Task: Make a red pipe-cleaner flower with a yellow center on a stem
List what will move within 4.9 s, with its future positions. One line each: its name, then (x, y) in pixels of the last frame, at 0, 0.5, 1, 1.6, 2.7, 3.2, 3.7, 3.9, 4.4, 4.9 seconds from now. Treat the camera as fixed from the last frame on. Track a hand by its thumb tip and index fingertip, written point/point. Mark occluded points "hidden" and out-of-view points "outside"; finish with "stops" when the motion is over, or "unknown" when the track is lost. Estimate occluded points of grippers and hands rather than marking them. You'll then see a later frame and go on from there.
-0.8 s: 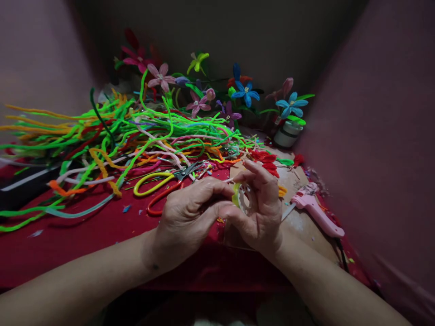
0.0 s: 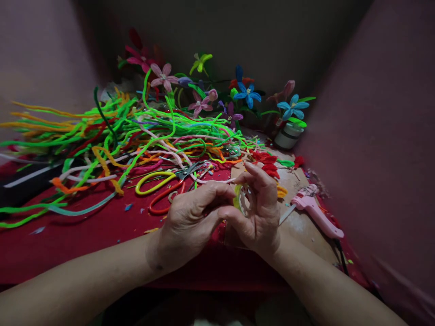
yellow-green tape roll: (243, 199) (242, 199) (243, 199) (244, 198) hidden (248, 216) stops
stem with yellow center: hidden hidden hidden hidden hidden hidden hidden (220, 161) (225, 172) (227, 171)
left hand: (236, 206)/(241, 203) (238, 205)/(239, 188) (237, 207)/(230, 194) (235, 194)/(234, 215) (194, 187)/(189, 183) (191, 180)/(187, 184) (196, 163)/(193, 173) (208, 173)/(205, 184) (215, 186)/(225, 184) (216, 187)/(225, 185)
right hand: (220, 219)/(247, 164) (220, 219)/(247, 164) (220, 224)/(252, 164) (213, 216)/(251, 164) (227, 221)/(232, 202) unknown

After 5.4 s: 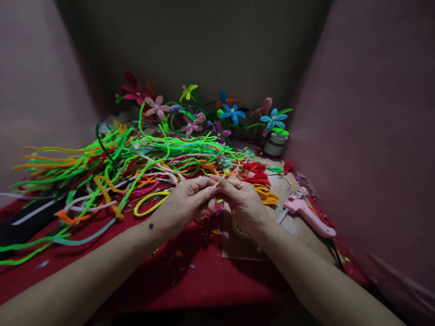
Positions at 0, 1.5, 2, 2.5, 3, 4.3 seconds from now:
stem with yellow center: (220, 181) (198, 169) (200, 169) (213, 179) (207, 176) (208, 189)
orange pipe-cleaner petal: hidden (255, 176) (257, 172) (224, 200) (263, 193) hidden
left hand: (222, 187)/(219, 198) (199, 179)/(205, 179) (202, 180)/(204, 180) (211, 194)/(217, 194) (208, 187)/(208, 195) (220, 207)/(206, 212)
right hand: (219, 180)/(212, 188) (261, 177)/(259, 177) (266, 169)/(261, 167) (233, 196)/(228, 184) (268, 170)/(263, 170) (265, 200)/(260, 183)

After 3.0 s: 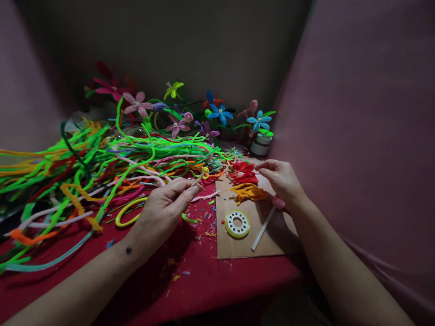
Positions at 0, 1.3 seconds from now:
stem with yellow center: (200, 178) (202, 192)
left hand: (201, 190)/(201, 198) (215, 209)/(201, 216)
right hand: (257, 170)/(252, 170) (257, 199)/(253, 183)

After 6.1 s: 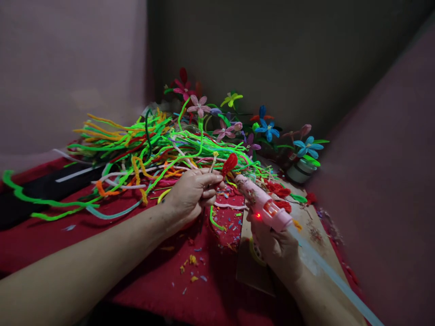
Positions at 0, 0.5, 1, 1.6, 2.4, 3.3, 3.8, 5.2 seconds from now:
stem with yellow center: (213, 164) (217, 163) (227, 177) (235, 184) (243, 188) (249, 198) (248, 197) (249, 206)
pink hot glue gun: (267, 206) (330, 239) (329, 254) (348, 267) stops
red pipe-cleaner petal: (230, 164) (234, 162) (245, 177) (255, 188) (264, 191) (268, 195) (266, 197) (268, 203)
left hand: (224, 180)/(221, 179) (225, 180)/(223, 180) (236, 193)/(231, 191) (244, 204)/(239, 208) (251, 199)/(249, 206) (251, 207)/(253, 210) (251, 208)/(247, 210) (250, 218)/(243, 219)
right hand: (252, 218)/(245, 198) (325, 250)/(329, 238) (333, 256)/(331, 246) (246, 205)/(248, 210) (252, 200)/(254, 201) (248, 207)/(251, 205) (249, 206)/(251, 207) (249, 212)/(254, 209)

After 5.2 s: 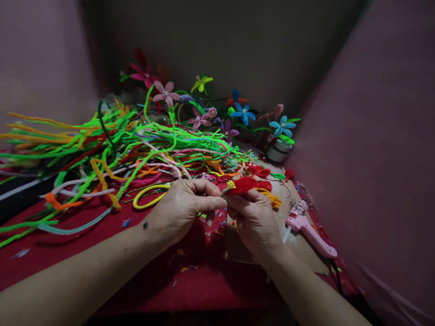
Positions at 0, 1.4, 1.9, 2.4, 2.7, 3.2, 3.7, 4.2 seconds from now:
stem with yellow center: (225, 191) (226, 193) (230, 199) (229, 198) (229, 197) (209, 175) (208, 173) (207, 170)
red pipe-cleaner petal: (243, 186) (241, 181) (245, 188) (241, 188) (241, 186) (221, 158) stops
left hand: (227, 203)/(220, 205) (229, 209)/(224, 208) (229, 207)/(224, 211) (233, 212)/(226, 209) (233, 213)/(228, 205) (216, 193)/(211, 178) (217, 189)/(208, 176) (215, 190)/(206, 177)
right hand: (225, 197)/(229, 193) (225, 198)/(224, 196) (249, 174)/(244, 190) (245, 173)/(242, 185) (244, 172)/(244, 184) (285, 156)/(281, 156) (266, 185)/(259, 185) (273, 186)/(267, 187)

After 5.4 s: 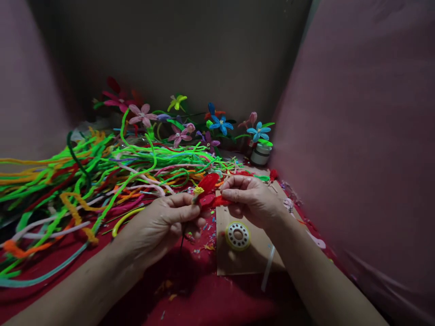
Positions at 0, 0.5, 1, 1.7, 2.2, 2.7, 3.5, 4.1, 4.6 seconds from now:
stem with yellow center: (194, 198) (194, 192) (192, 190) (173, 182) (177, 182) (179, 184) (181, 185) (182, 185) (172, 179)
pink hot glue gun: (302, 225) (290, 216) (296, 222) (249, 213) (241, 205) (243, 206) (246, 208) (248, 209) hidden
red pipe-cleaner petal: (209, 182) (208, 177) (203, 176) (181, 160) (185, 161) (187, 163) (189, 164) (190, 165) (178, 159)
red pipe-cleaner petal: (211, 200) (217, 199) (212, 194) (184, 177) (186, 177) (187, 180) (190, 180) (190, 182) (189, 176)
left hand: (205, 211)/(201, 204) (198, 207)/(195, 201) (198, 203)/(195, 200) (184, 188)/(180, 189) (185, 187)/(182, 188) (187, 187)/(183, 188) (187, 188)/(183, 190) (189, 189)/(185, 190) (184, 184)/(180, 186)
right hand: (222, 192)/(226, 191) (282, 216)/(283, 201) (297, 231)/(298, 215) (253, 227)/(239, 220) (242, 220)/(236, 197) unknown

